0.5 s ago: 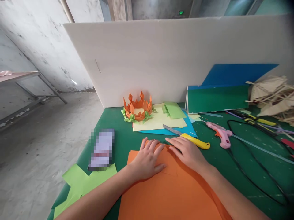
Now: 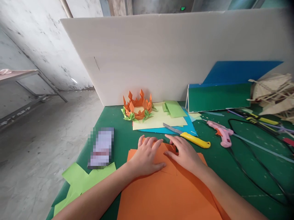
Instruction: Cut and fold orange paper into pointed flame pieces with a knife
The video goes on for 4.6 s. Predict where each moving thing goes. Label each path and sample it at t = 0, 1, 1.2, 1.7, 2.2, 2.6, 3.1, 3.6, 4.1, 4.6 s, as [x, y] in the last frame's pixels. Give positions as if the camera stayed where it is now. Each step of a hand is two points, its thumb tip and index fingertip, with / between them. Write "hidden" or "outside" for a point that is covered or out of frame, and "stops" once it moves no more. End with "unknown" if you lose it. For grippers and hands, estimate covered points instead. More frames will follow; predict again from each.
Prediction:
orange paper piece: [161, 156] [148, 140] [149, 141] [150, 142] [140, 136] stops
orange paper piece: hidden hidden hidden [164, 176] [167, 164] [170, 166] [171, 169] [165, 154] [169, 149] [169, 149]
left hand: [166, 165]/[164, 142] [136, 136]/[144, 129] [137, 137]/[145, 134] [140, 137]/[149, 135] [150, 134]/[155, 135] [152, 145]/[157, 135] [151, 142]/[156, 140] [162, 145]/[157, 150] [164, 146]/[157, 143] [161, 143]/[159, 140]
right hand: [166, 150]/[164, 136] [168, 172]/[159, 145] [167, 166]/[158, 149] [167, 162]/[164, 160] [173, 142]/[176, 142] [179, 146]/[174, 148] [179, 163]/[173, 159] [175, 143]/[180, 146] [170, 147]/[167, 139] [170, 147]/[167, 141]

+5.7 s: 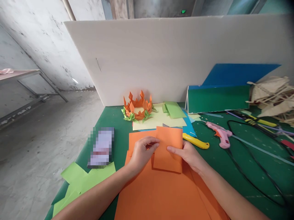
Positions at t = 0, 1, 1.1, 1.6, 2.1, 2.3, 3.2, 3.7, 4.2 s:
orange paper piece: [168, 149] [161, 149] [161, 149] [161, 150] [161, 151] [162, 151] [162, 152] [162, 152] hidden
left hand: [158, 144]/[160, 143] [151, 144]/[153, 144] [151, 144]/[153, 144] [150, 144]/[154, 145] [150, 145]/[154, 146] [157, 153]/[155, 149] [158, 155]/[155, 149] [156, 153]/[154, 148] unknown
right hand: [167, 147]/[167, 141] [168, 146]/[174, 143] [167, 148]/[173, 147] [169, 148]/[175, 151] [173, 166]/[180, 165] [173, 162]/[179, 163] [170, 133]/[175, 137] [174, 167]/[181, 170] [187, 142]/[184, 133]

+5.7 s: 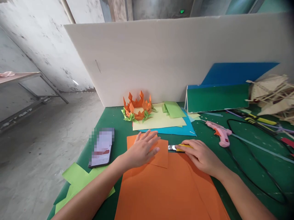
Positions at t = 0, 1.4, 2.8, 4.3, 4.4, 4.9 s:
yellow utility knife: [182, 147] [181, 143] [163, 135] [184, 133] stops
orange paper piece: [157, 153] [156, 156] [155, 156] [146, 145] stops
left hand: [159, 148]/[162, 141] [163, 160]/[167, 145] [162, 160]/[162, 146] [156, 148]/[157, 137] stops
right hand: [189, 151]/[175, 146] [184, 145]/[174, 142] [164, 136]/[156, 135] [170, 177]/[163, 157] [169, 174]/[165, 161] [169, 168]/[169, 165]

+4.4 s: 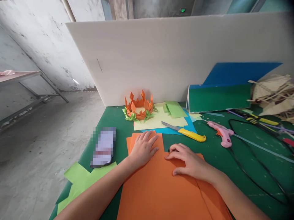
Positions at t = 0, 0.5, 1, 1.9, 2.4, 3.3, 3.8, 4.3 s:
orange paper piece: [163, 183] [163, 183] [163, 183] [163, 183] [163, 186] [161, 194] [161, 194] [162, 204]
left hand: [158, 147]/[158, 137] [158, 147]/[159, 137] [158, 145]/[162, 141] [161, 150]/[165, 149] [160, 147]/[164, 148] [157, 157]/[159, 154] [151, 193]/[146, 180] [150, 184]/[148, 181]
right hand: [172, 174]/[167, 161] [171, 168]/[171, 165] [174, 165]/[174, 166] [171, 174]/[168, 173] [171, 171]/[170, 172] [166, 184]/[164, 182] [166, 185]/[164, 181] [166, 182]/[164, 182]

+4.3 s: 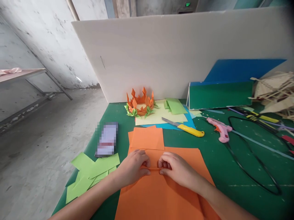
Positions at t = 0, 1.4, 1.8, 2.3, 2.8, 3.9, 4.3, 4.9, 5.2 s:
orange paper piece: [158, 188] [162, 171] [169, 140] [168, 123] [171, 124] [159, 143] [164, 141] [168, 142] [167, 142]
left hand: [149, 172]/[147, 169] [151, 171]/[143, 147] [150, 167]/[148, 161] [156, 144]/[156, 138] [144, 117]/[155, 127] [151, 131]/[151, 123] [157, 135]/[155, 141] [161, 137]/[156, 138] [159, 136]/[155, 137]
right hand: [163, 171]/[161, 170] [175, 140]/[171, 136] [184, 131]/[182, 131] [186, 130]/[183, 127] [185, 136]/[188, 136] [175, 138]/[176, 142] [179, 132]/[182, 137] [170, 139]/[167, 136] [168, 140]/[167, 136]

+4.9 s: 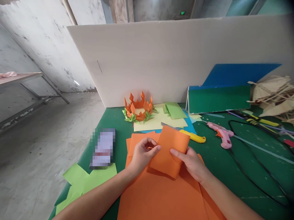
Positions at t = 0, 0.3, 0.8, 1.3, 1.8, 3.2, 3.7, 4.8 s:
orange paper piece: [170, 152] [169, 152] [169, 152] [169, 152] [170, 152] [158, 146] stops
left hand: [162, 146]/[156, 147] [160, 145]/[156, 145] [160, 145]/[158, 144] [160, 146]/[160, 144] [159, 147]/[161, 143] [151, 140]/[151, 136] [149, 143]/[152, 140] [152, 145]/[153, 152]
right hand: [172, 149]/[168, 144] [170, 149]/[168, 145] [170, 150]/[168, 143] [170, 150]/[169, 139] [171, 146]/[168, 143] [168, 151]/[168, 135] [161, 161]/[153, 153] [168, 150]/[167, 155]

